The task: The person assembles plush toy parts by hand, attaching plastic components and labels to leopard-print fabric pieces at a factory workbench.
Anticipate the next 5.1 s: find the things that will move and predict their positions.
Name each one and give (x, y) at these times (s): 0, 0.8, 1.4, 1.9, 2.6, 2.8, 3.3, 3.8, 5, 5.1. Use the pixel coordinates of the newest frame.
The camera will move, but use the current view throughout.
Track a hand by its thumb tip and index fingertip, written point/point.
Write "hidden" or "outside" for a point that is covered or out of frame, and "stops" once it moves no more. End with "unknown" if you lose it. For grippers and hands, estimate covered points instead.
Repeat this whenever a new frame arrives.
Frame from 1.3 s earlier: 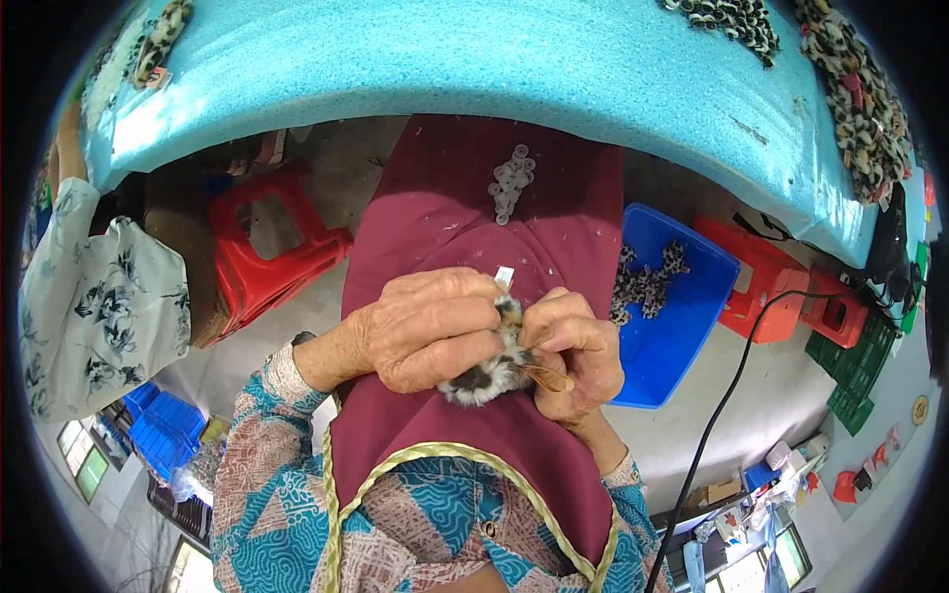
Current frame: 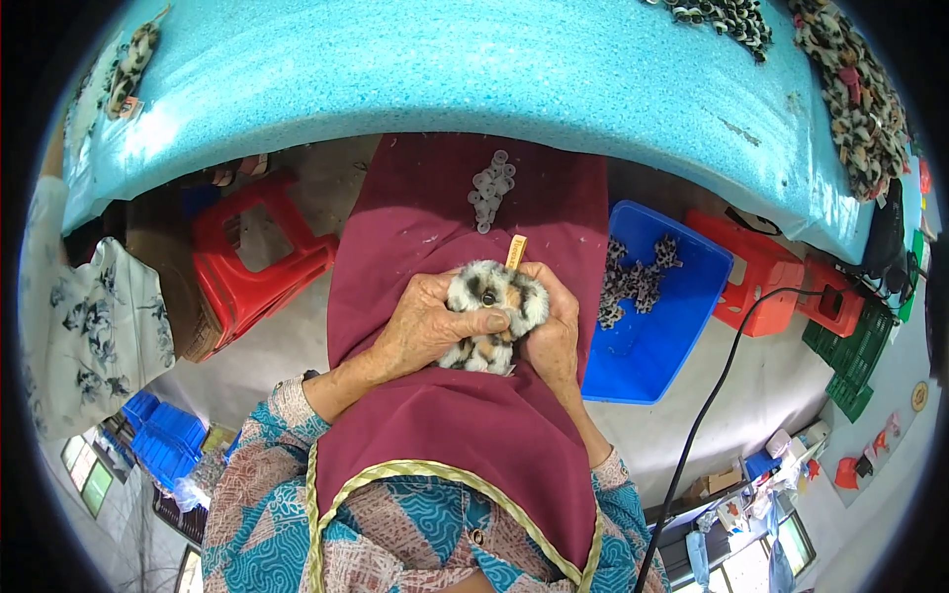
leopard-print plush piece with tan label: (491, 314) (481, 354) (515, 253) (629, 134) (614, 147) (601, 154) (558, 143) (418, 128) (619, 132) (607, 124)
orange-red plastic stool: (752, 276) (752, 276) (752, 276) (752, 276) (757, 287) (756, 282) (757, 300) (754, 320) (733, 353) (736, 354)
left hand: (505, 313)/(506, 306) (478, 377)/(488, 359) (533, 276)/(510, 245) (637, 145)/(631, 107) (626, 154)/(606, 100) (615, 157)/(590, 101) (566, 135)/(554, 61) (393, 91)/(421, 33) (603, 132)/(664, 91) (595, 114)/(657, 73)
right hand: (516, 296)/(509, 284) (503, 315)/(496, 316) (639, 311)/(639, 306) (698, 300)/(696, 297) (736, 258)/(754, 245) (737, 264)/(751, 251) (734, 304)/(749, 292) (729, 322)/(741, 309) (687, 386)/(699, 368) (684, 386)/(697, 367)

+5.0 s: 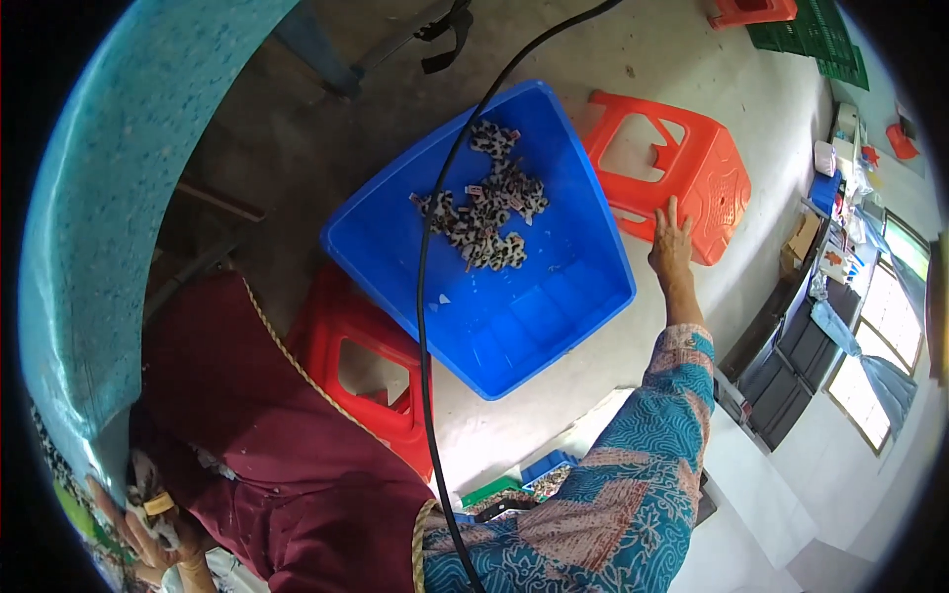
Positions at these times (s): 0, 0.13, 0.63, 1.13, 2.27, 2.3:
leopard-print plush piece with tan label: (153, 501) (151, 503) (158, 496) (161, 494) (131, 452) (129, 456)
orange-red plastic stool: (675, 175) (678, 176) (662, 174) (662, 174) (688, 190) (680, 188)
blue plastic bin with plush pieces: (482, 240) (482, 240) (482, 240) (476, 222) (435, 195) (435, 195)
left hand: (158, 520)/(119, 505) (150, 526)/(115, 514) (154, 493)/(125, 492) (161, 506)/(128, 499) (120, 460)/(105, 455) (120, 460)/(106, 456)
right hand: (662, 240)/(659, 209) (658, 244)/(656, 211) (440, 196)/(452, 179) (357, 160)/(399, 142) (648, 195)/(662, 168) (646, 193)/(655, 163)

